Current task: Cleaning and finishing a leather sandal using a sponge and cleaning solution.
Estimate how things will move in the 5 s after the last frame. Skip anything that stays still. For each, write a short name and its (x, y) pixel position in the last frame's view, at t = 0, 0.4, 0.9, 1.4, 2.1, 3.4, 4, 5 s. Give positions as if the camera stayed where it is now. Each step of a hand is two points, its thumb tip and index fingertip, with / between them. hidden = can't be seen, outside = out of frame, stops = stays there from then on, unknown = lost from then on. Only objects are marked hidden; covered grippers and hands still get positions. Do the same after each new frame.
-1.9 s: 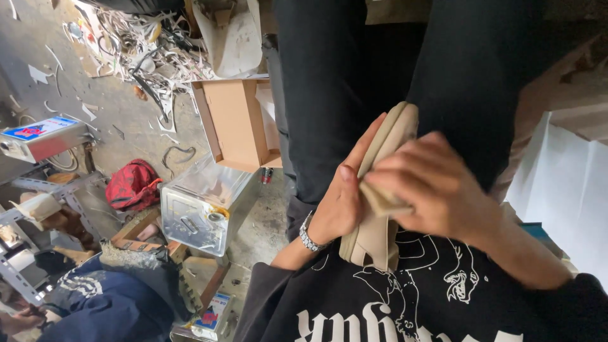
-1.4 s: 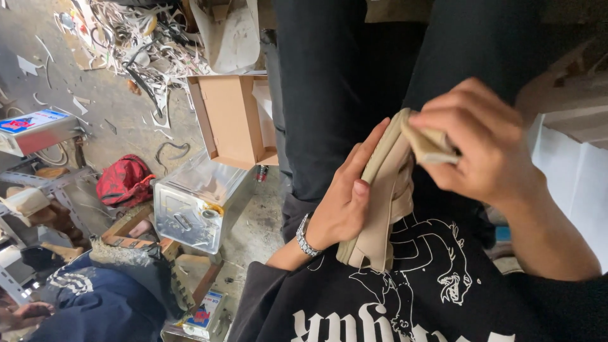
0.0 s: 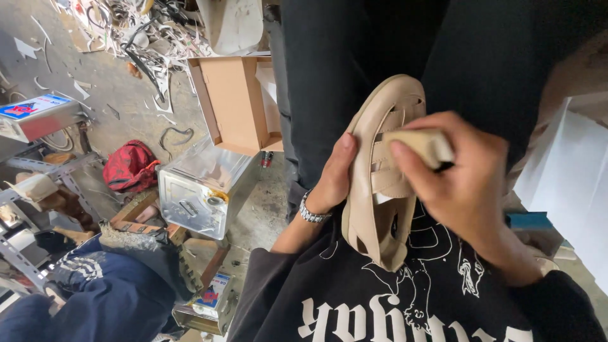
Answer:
beige leather sandal: (382, 171) (360, 154) (357, 161) (374, 171) (377, 161) (355, 156) (386, 170) (399, 194)
folded tan sponge: (422, 146) (416, 185) (420, 176) (405, 197) (417, 218) (477, 95) (495, 104) (431, 156)
left hand: (344, 134)/(373, 113) (321, 126)/(346, 89) (327, 126)/(363, 106) (325, 124)/(370, 115) (319, 112)/(360, 110) (302, 115)/(371, 111) (345, 122)/(404, 122) (373, 140)/(400, 112)
right hand: (393, 146)/(404, 139) (400, 177)/(404, 160) (402, 175)/(412, 162) (381, 178)/(391, 169) (391, 196)/(397, 183) (451, 91)/(469, 86) (470, 104)/(478, 94) (416, 144)/(423, 132)

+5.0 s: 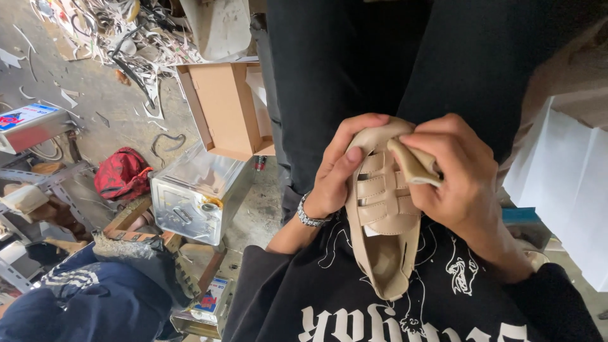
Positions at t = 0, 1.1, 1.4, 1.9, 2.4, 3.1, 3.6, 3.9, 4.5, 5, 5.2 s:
beige leather sandal: (385, 201) (394, 202) (395, 207) (406, 213) (409, 214) (386, 200) (387, 208) (394, 199) (391, 200) (375, 197) (370, 196)
folded tan sponge: (414, 163) (447, 154) (479, 165) (454, 169) (454, 165) (465, 162) (417, 179) (539, 154) (434, 170) (513, 171) (453, 181)
left hand: (357, 149)/(383, 121) (381, 154)/(401, 119) (381, 171)/(404, 116) (404, 168)/(427, 128) (416, 172)/(434, 129) (357, 152)/(402, 120) (372, 159)/(408, 129) (366, 152)/(407, 116) (373, 154)/(399, 118) (343, 146)/(384, 118) (336, 143)/(379, 118)
right hand: (399, 152)/(406, 141) (425, 148)/(435, 138) (454, 166)/(460, 150) (425, 153)/(431, 143) (428, 146)/(439, 135) (433, 157)/(440, 142) (399, 164)/(405, 149) (507, 150)/(519, 134) (412, 154)/(425, 143) (484, 174)/(491, 152) (429, 182)/(433, 169)

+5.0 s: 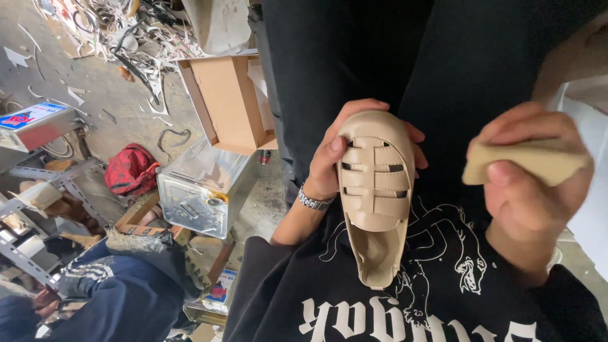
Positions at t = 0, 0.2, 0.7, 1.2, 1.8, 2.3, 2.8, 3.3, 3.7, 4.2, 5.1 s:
beige leather sandal: (375, 192) (370, 191) (381, 187) (378, 185) (375, 181) (371, 172) (359, 169) (360, 180) (361, 184) (344, 179) (352, 180)
folded tan sponge: (523, 161) (458, 173) (433, 171) (453, 180) (400, 182) (543, 174) (439, 187) (406, 200) (410, 191) (421, 208) (402, 192)
left hand: (341, 140)/(384, 109) (333, 137)/(379, 108) (348, 133)/(387, 99) (343, 128)/(386, 100) (344, 123)/(381, 92) (333, 117)/(374, 84) (318, 108)/(361, 79) (317, 131)/(351, 96) (316, 136)/(345, 101) (289, 126)/(322, 95) (301, 134)/(333, 99)
right hand: (491, 165)/(498, 142) (433, 175)/(437, 160) (403, 168)/(415, 155) (424, 175)/(435, 159) (389, 168)/(398, 151) (500, 163)/(513, 140) (411, 193)/(416, 177) (387, 197)/(396, 182) (386, 183)/(394, 174) (404, 204)/(406, 191) (375, 190)/(384, 178)

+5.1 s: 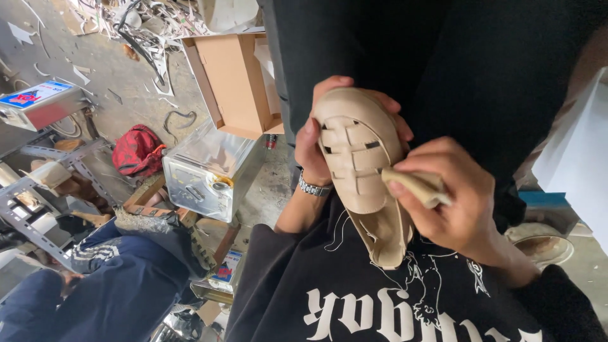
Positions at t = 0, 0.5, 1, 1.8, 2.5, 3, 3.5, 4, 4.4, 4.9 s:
beige leather sandal: (363, 171) (353, 162) (359, 160) (359, 158) (363, 158) (378, 152) (391, 139) (402, 142) (392, 141) (385, 142)
folded tan sponge: (417, 186) (426, 215) hidden hidden (579, 164) (450, 157) (464, 158) (480, 154) (488, 157) (429, 187)
left hand: (310, 120)/(346, 82) (305, 92)/(342, 61) (314, 88)/(354, 59) (315, 86)/(356, 56) (319, 92)/(364, 61) (330, 98)/(375, 49) (401, 167)/(365, 91) (379, 152)/(366, 103) (392, 160)/(362, 103) (396, 166)/(341, 115)
right hand: (388, 182)/(397, 170) (414, 221)/(407, 205) outside (490, 318)/(550, 322) (602, 176)/(583, 145) (433, 152)/(439, 137) (457, 158)/(460, 139) (465, 154)/(472, 136) (473, 158)/(480, 139) (409, 169)/(426, 162)

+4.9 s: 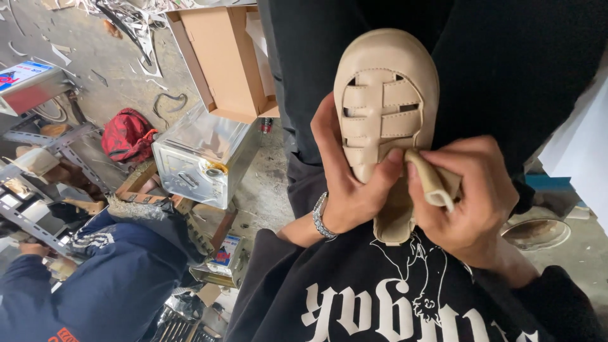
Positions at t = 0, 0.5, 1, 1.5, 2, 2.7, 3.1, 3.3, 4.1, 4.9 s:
beige leather sandal: (386, 128) (398, 127) (401, 124) (389, 113) (395, 111) (383, 120) (394, 130) (398, 128) (387, 117) (381, 109)
folded tan sponge: (432, 179) (441, 163) (445, 148) (428, 143) (433, 154) (587, 100) (538, 126) (449, 166) (430, 170) (416, 151)
left hand: (397, 155)/(337, 97) (407, 152)/(349, 96) (401, 138)/(348, 86) (394, 127)/(345, 78) (399, 125)/(350, 75) (382, 140)/(339, 81) (392, 153)/(350, 89) (397, 151)/(344, 91) (396, 141)/(339, 85) (372, 125)/(318, 72)
right hand: (411, 159)/(430, 151) (418, 148)/(435, 140) (412, 138)/(429, 131) (406, 138)/(421, 129) (414, 138)/(424, 132) (574, 104)/(574, 83) (512, 135)/(514, 117) (425, 159)/(441, 146) (416, 147)/(431, 139) (395, 137)/(411, 129)

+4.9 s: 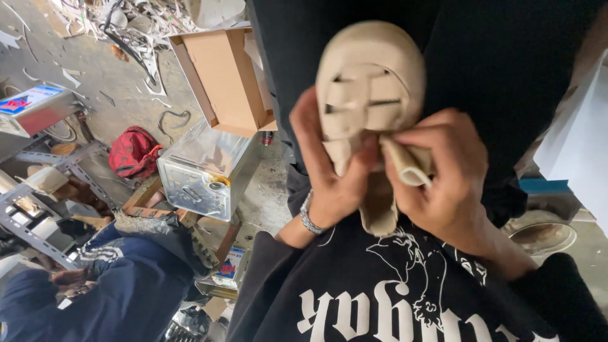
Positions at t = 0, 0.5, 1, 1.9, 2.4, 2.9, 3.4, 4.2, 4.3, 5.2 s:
beige leather sandal: (371, 123) (352, 104) (378, 110) (370, 92) (369, 126) (358, 109) (381, 116) (380, 140) (381, 140) (381, 132)
folded tan sponge: (406, 161) (398, 147) (431, 124) (497, 117) (535, 115) (425, 174) (433, 143) (539, 119) (528, 120) (500, 140)
left hand: (363, 139)/(312, 92) (362, 130)/(308, 82) (376, 121)/(321, 74) (367, 113)/(317, 51) (358, 159)/(314, 76) (375, 147)/(309, 84) (384, 140)/(332, 80) (371, 166)/(329, 94) (373, 167)/(330, 94) (377, 157)/(326, 88)
right hand: (385, 149)/(400, 141) (382, 128)/(397, 120) (398, 115)/(415, 109) (467, 118)/(482, 107) (500, 119)/(507, 92) (403, 157)/(419, 145) (407, 130)/(423, 122) (503, 125)/(508, 102) (495, 126)/(500, 105) (469, 150)/(473, 124)

